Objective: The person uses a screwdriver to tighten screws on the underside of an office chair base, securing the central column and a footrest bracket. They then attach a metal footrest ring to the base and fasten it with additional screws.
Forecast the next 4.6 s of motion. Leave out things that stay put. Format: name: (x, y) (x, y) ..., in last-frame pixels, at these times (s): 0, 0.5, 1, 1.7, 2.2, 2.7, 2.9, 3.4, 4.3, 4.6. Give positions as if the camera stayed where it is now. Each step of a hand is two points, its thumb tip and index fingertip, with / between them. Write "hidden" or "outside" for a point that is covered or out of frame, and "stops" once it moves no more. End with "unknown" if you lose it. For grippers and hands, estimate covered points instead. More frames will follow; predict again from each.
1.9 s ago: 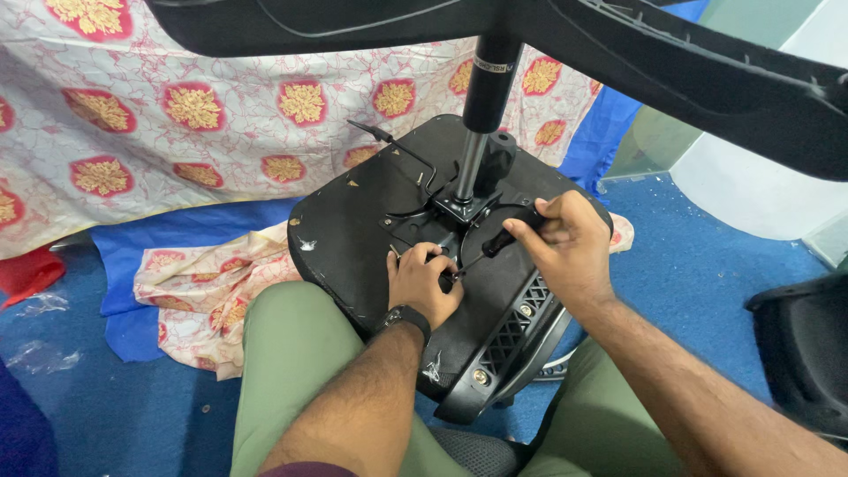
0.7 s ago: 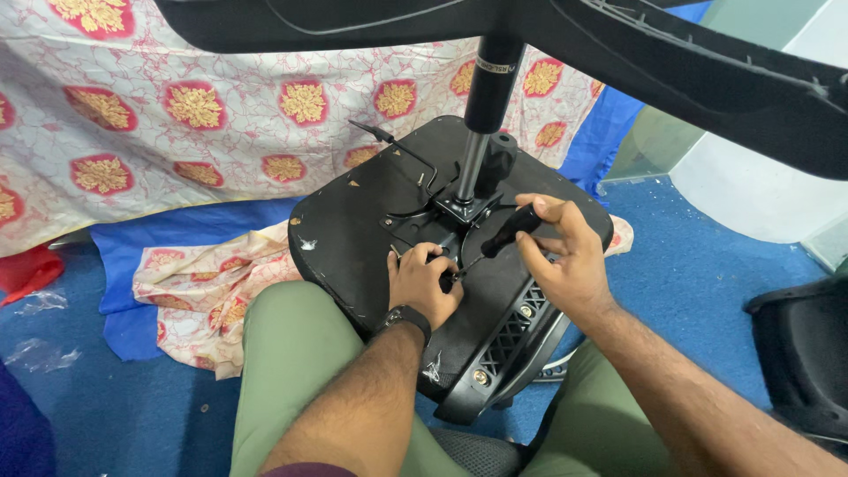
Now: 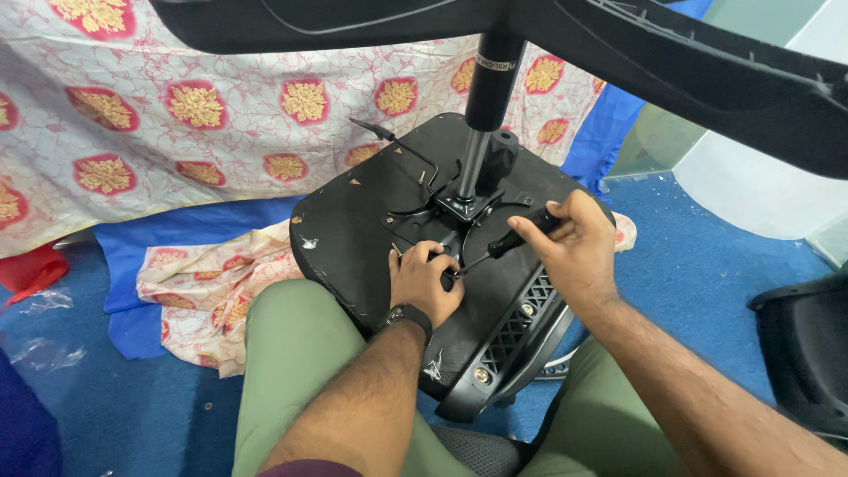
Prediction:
black-handled screwdriver: (511, 240) (511, 241) (512, 241) (508, 238) (510, 238) (515, 243) (516, 241) (518, 241) (571, 256) (559, 261)
small metal screw: (457, 274) (456, 277) (455, 276) (456, 275) (455, 276) (457, 275) (459, 275) (456, 280) (387, 228) (387, 228)
left hand: (460, 284)/(456, 273) (458, 285)/(456, 273) (458, 283)/(456, 272) (457, 283)/(452, 263) (456, 283)/(455, 264) (455, 285)/(454, 267) (456, 282)/(453, 262) (458, 283)/(452, 254) (409, 277)/(389, 265) (412, 266)/(399, 248)
right hand: (515, 223)/(557, 221) (515, 229)/(550, 222) (513, 223)/(549, 221) (514, 228)/(549, 222) (518, 231)/(551, 224) (527, 227)/(560, 227) (531, 231)/(562, 220) (524, 242)/(565, 215) (563, 266)/(561, 239) (550, 271)/(553, 257)

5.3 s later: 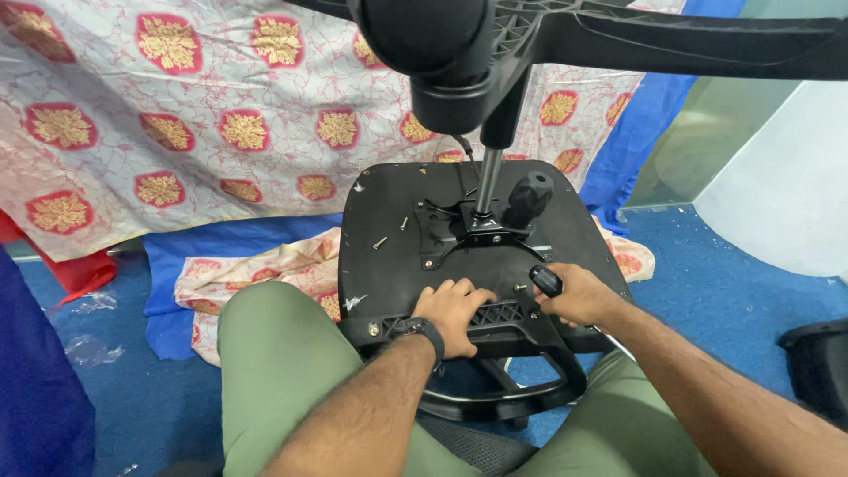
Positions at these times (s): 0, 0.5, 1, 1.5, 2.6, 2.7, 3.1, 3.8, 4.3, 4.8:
black-handled screwdriver: (564, 295) (529, 314) (496, 322) (539, 316) (501, 341) (499, 340) (501, 341) (500, 340) (498, 340) (509, 239)
black office chair: (480, 235) (480, 230) (487, 234) (488, 243) (487, 250) stops
small metal screw: (519, 288) (519, 288) (519, 288) (519, 288) (460, 284) (459, 283) (459, 287) (461, 285) stops
left hand: (470, 354)/(493, 300) (420, 308)/(444, 281) (447, 289)/(449, 266) (429, 277)/(436, 271) (457, 298)/(465, 285) (458, 299)/(465, 287) (457, 298)/(465, 288) (461, 297)/(466, 288) (462, 298)/(464, 273) (463, 296)/(464, 277)
right hand: (544, 310)/(539, 297) (504, 326)/(493, 310) (472, 320)/(462, 295) (511, 307)/(514, 292) (483, 319)/(479, 306) (482, 320)/(478, 307) (483, 321)/(481, 308) (482, 321)/(481, 308) (490, 314)/(476, 304) (506, 245)/(524, 194)

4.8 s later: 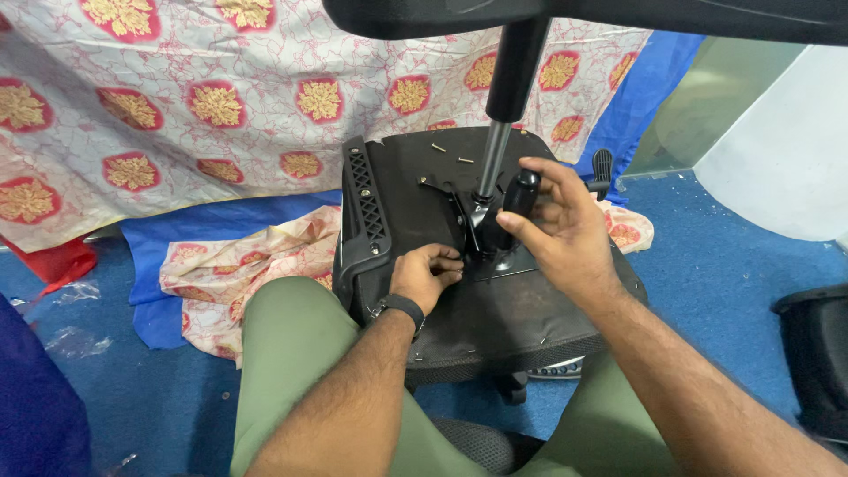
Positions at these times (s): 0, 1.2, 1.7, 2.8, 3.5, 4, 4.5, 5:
black-handled screwdriver: (509, 215) (489, 212) (479, 204) (464, 217) (473, 219) stops
small metal screw: (461, 269) (453, 271) (454, 272) (450, 277) (446, 277) (443, 276) (448, 273) (451, 271)
right hand: (505, 222)/(526, 164) (482, 212)/(509, 159) (474, 215)/(487, 162) (465, 209)/(472, 182) (460, 223)/(490, 199) (462, 223)/(477, 202) (460, 218)/(473, 199) (462, 216)/(484, 193)

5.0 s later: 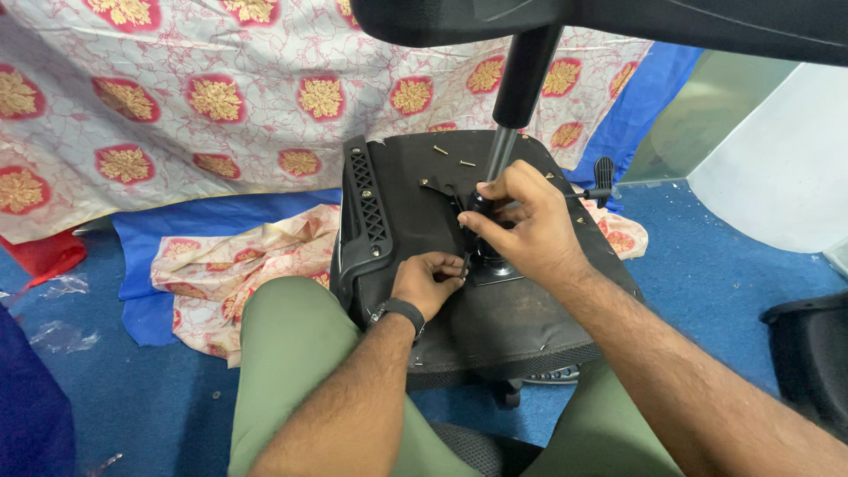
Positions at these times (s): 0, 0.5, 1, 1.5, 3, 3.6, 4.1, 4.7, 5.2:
left hand: (461, 280)/(463, 263) (462, 290)/(457, 253) (458, 284)/(460, 258) (452, 282)/(453, 276) (439, 272)/(454, 272) (444, 278)/(453, 274) (451, 278)/(455, 276) (451, 278)/(453, 275) (444, 282)/(454, 260)
right hand: (466, 220)/(489, 198) (467, 220)/(493, 199) (475, 218)/(485, 202) (473, 223)/(498, 206) (473, 223)/(498, 201) (471, 221)/(497, 204) (475, 218)/(503, 207) (477, 226)/(505, 213) (470, 223)/(495, 203)

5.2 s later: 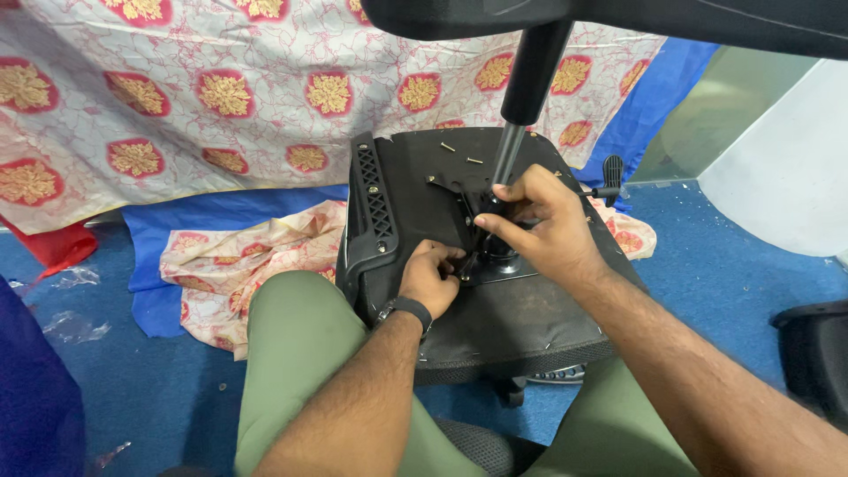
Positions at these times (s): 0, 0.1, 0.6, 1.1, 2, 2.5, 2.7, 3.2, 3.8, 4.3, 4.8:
left hand: (451, 279)/(462, 258) (451, 279)/(463, 265) (452, 281)/(463, 268) (451, 283)/(463, 267) (451, 280)/(463, 268) (512, 246)/(486, 198) (509, 204)/(481, 186) (513, 217)/(497, 180) (520, 233)/(490, 201) (496, 202)/(493, 171) (507, 190)/(499, 196)
right hand: (480, 220)/(505, 201) (487, 219)/(504, 195) (477, 220)/(499, 206) (477, 225)/(510, 209) (486, 215)/(507, 206) (480, 203)/(519, 197) (490, 201)/(509, 194) (486, 203)/(523, 201) (490, 205)/(532, 207) (517, 209)/(510, 177) (483, 228)/(503, 199)

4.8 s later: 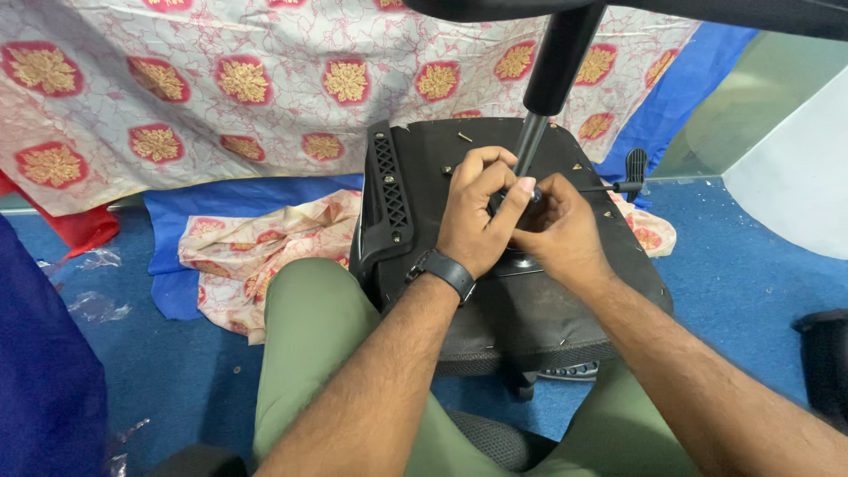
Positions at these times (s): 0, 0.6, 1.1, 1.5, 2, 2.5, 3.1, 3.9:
black-handled screwdriver: (519, 208) (526, 214) (520, 207) (529, 213) (537, 217) (531, 217) (516, 209) (535, 206)
left hand: (530, 184)/(521, 190) (556, 206)/(547, 206) (547, 198)/(548, 202) (556, 174)/(563, 199) (564, 186)/(566, 213) (552, 189)/(566, 198) (535, 185)/(535, 165) (578, 211)/(526, 198)
right hand: (501, 222)/(524, 194) (506, 229)/(504, 207) (508, 209)/(521, 194) (515, 241)/(510, 195) (510, 229)/(517, 196) (504, 226)/(509, 196) (503, 228)/(517, 182) (529, 209)/(554, 201)

